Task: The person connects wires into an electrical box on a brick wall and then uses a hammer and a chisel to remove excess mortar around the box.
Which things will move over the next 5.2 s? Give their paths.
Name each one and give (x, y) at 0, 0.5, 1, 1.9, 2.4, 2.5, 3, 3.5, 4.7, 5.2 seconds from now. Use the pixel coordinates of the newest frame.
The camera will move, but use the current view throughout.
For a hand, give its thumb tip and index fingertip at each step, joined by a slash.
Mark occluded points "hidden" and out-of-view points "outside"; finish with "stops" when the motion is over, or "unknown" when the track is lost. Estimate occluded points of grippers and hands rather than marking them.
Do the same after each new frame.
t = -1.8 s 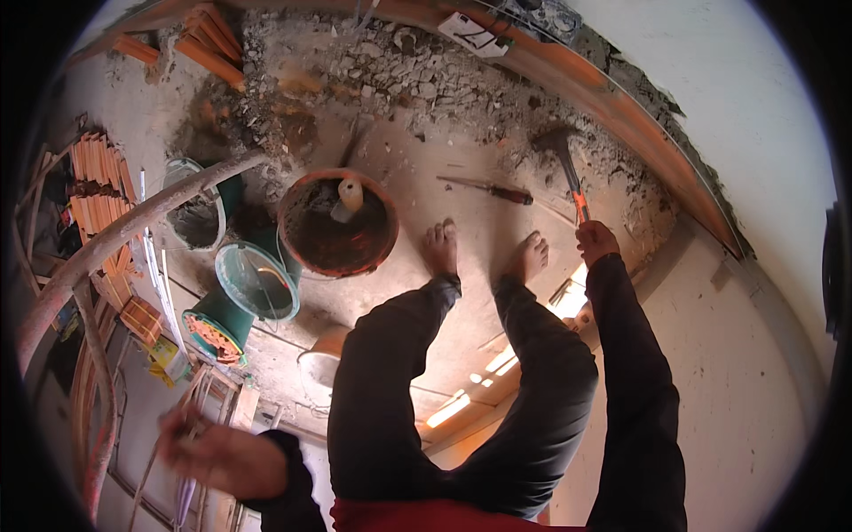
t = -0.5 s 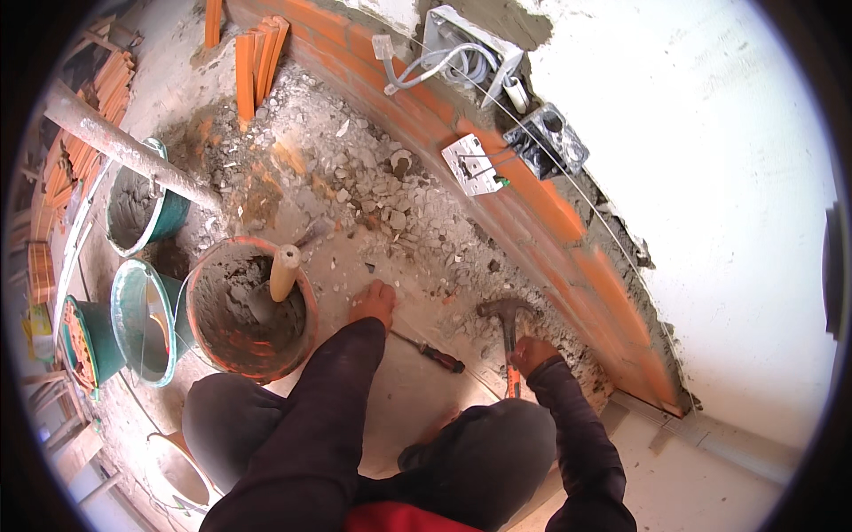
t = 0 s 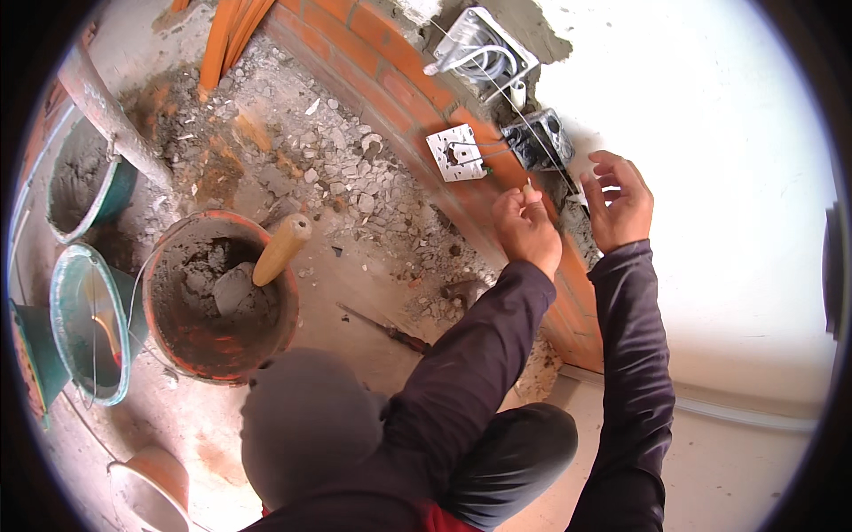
small metal nail: (528, 184) (531, 170) (534, 154) stops
left hand: (525, 195)/(528, 193) (529, 170)/(535, 166) (535, 161)/(545, 161) (529, 155)/(540, 162) stops
right hand: (586, 177)/(592, 160) (573, 155)/(573, 140) (574, 147)/(570, 130) stops

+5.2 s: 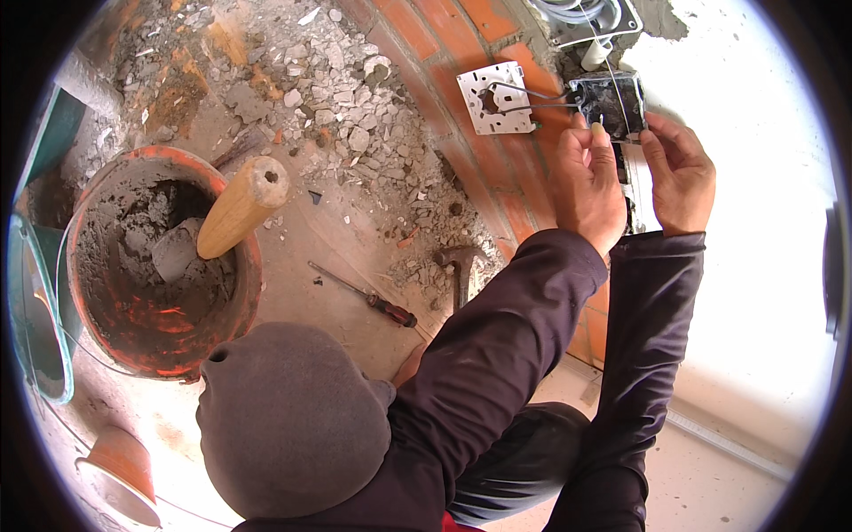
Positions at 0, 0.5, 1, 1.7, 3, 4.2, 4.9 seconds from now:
small metal nail: (599, 121) hidden hidden (608, 122) (616, 141) (596, 133) (584, 119)
white socket plate with wires: (495, 98) (491, 91) (484, 88) stops
left hand: (597, 129)/(601, 137) (567, 104)/(575, 109) (525, 96)/(536, 94) (606, 134)/(606, 141) (613, 149)/(612, 166) (598, 141)/(598, 154) (588, 133)/(581, 133)

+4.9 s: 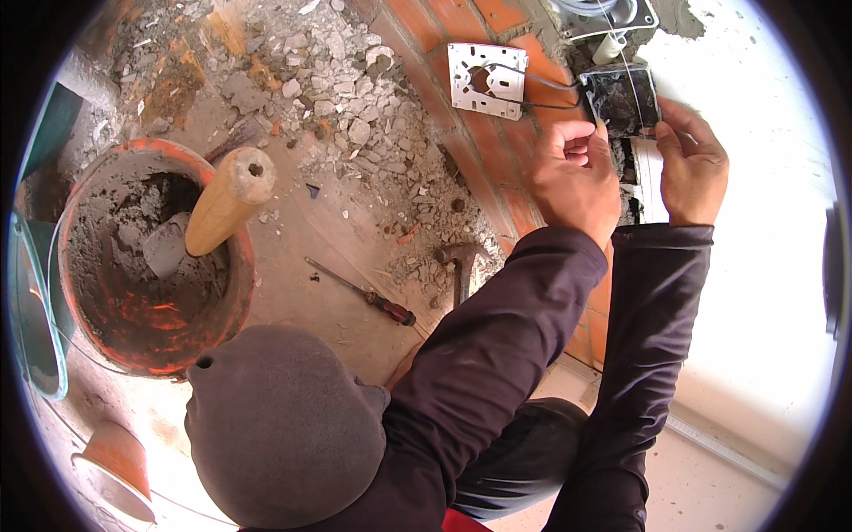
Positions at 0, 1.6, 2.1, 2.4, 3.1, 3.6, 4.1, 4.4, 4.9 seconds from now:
claw hammer with orange and grey handle: (462, 278) (462, 278) (462, 278) (462, 278) (462, 278) (462, 278) (462, 278) (462, 278) (458, 313)
black square electrical box: (620, 101) (620, 92) (620, 91) (621, 92) (625, 93) (626, 93) (626, 91) (628, 93) (641, 98)
small metal nail: (595, 116) (627, 98) (626, 93) (629, 95) hidden hidden hidden hidden hidden
left hand: (599, 131)/(592, 130) (624, 108)/(617, 106) (627, 105)/(618, 100) (625, 108)/(617, 104) (631, 112)/(607, 88) (630, 115)/(604, 88) (632, 113)/(606, 88) (629, 110)/(602, 85) (635, 116)/(611, 85)
right hand: (661, 126)/(659, 101) (659, 125)/(657, 102) (659, 126)/(657, 102) (661, 127)/(659, 103) (663, 128)/(661, 105) (662, 129)/(661, 110) (663, 128)/(662, 109) (681, 148)/(683, 131) (470, 351)/(484, 334)

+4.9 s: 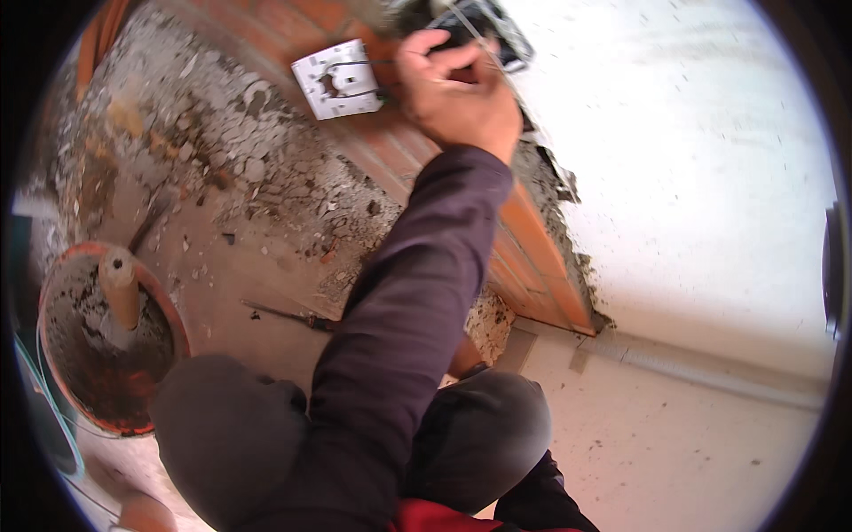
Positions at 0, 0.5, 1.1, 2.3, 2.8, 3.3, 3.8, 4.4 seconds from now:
claw hammer with orange and grey handle: (390, 316) (408, 327) (535, 318) (537, 138) (539, 132) (547, 149) (529, 141) (542, 151)
black square electrical box: (482, 32) (458, 31) (465, 36) (465, 32) (468, 33) (478, 36) (458, 32) (470, 38)
left hand: (485, 54)/(438, 34) (461, 42)/(409, 32) (474, 52)/(425, 38) (481, 43)/(418, 40) (480, 49)/(426, 42) (491, 52)/(432, 41) (467, 47)/(411, 34) (484, 46)/(428, 33)
right hand: (425, 346)/(435, 325) (407, 345)/(420, 336) (541, 366)/(553, 350) (613, 191)/(637, 175) (619, 191)/(640, 176) (627, 199)/(648, 186) (619, 194)/(641, 179) (625, 200)/(647, 187)

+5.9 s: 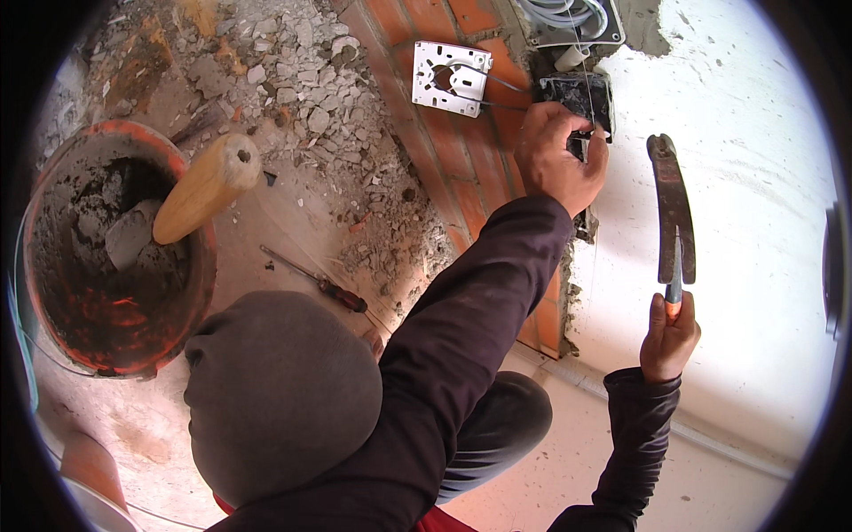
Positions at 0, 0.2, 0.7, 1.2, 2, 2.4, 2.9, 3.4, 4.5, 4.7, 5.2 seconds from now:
claw hammer with orange and grey handle: (675, 259) (665, 260) (657, 260) (657, 247) (633, 220) (617, 223) (630, 207) (626, 206) (623, 216) (625, 223) (630, 213)
left hand: (597, 139)/(582, 126) (602, 135)/(583, 136) (605, 138)/(585, 148) (599, 146)/(596, 147) (613, 142)/(592, 126) (619, 141)/(551, 108) (616, 143)/(537, 108) (614, 141)/(536, 102) (615, 142)/(547, 109) (614, 140)/(559, 116) (612, 142)/(583, 131)
right hand: (661, 292)/(666, 307) (652, 296)/(659, 302) (646, 298)/(656, 300) (651, 289)/(664, 290) (645, 280)/(664, 278) (641, 276)/(662, 275) (652, 262)/(672, 258) (650, 257)/(671, 253) (646, 261)/(665, 256) (646, 266)/(665, 262) (654, 257)/(673, 251)

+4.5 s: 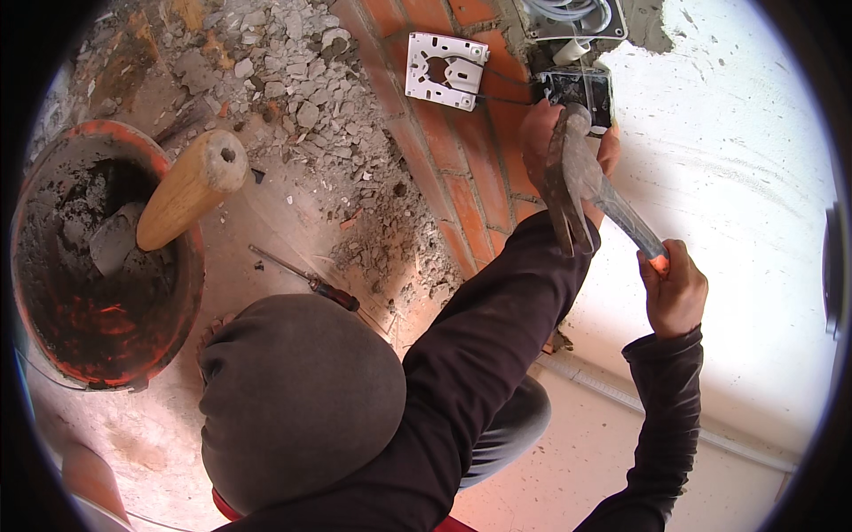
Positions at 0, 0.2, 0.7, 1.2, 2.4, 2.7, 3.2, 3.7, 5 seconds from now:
claw hammer with orange and grey handle: (620, 211) (623, 219) (628, 208) (628, 209) (614, 209) (616, 205) (622, 208) (619, 210) (638, 247)
left hand: (613, 137)/(544, 103) (612, 136)/(557, 110) (610, 138)/(581, 125) (618, 137)/(557, 110) (611, 135)/(596, 113) (615, 136)/(591, 118) (610, 136)/(599, 128) (607, 141)/(547, 117) (589, 121)/(569, 109)
right hand: (643, 257)/(662, 253) (644, 262)/(663, 258) (651, 253)/(670, 248) (651, 251)/(668, 249) (632, 254)/(651, 251) (633, 251)/(652, 252) (639, 255)/(656, 255) (634, 248)/(652, 249) (624, 262)/(633, 267)

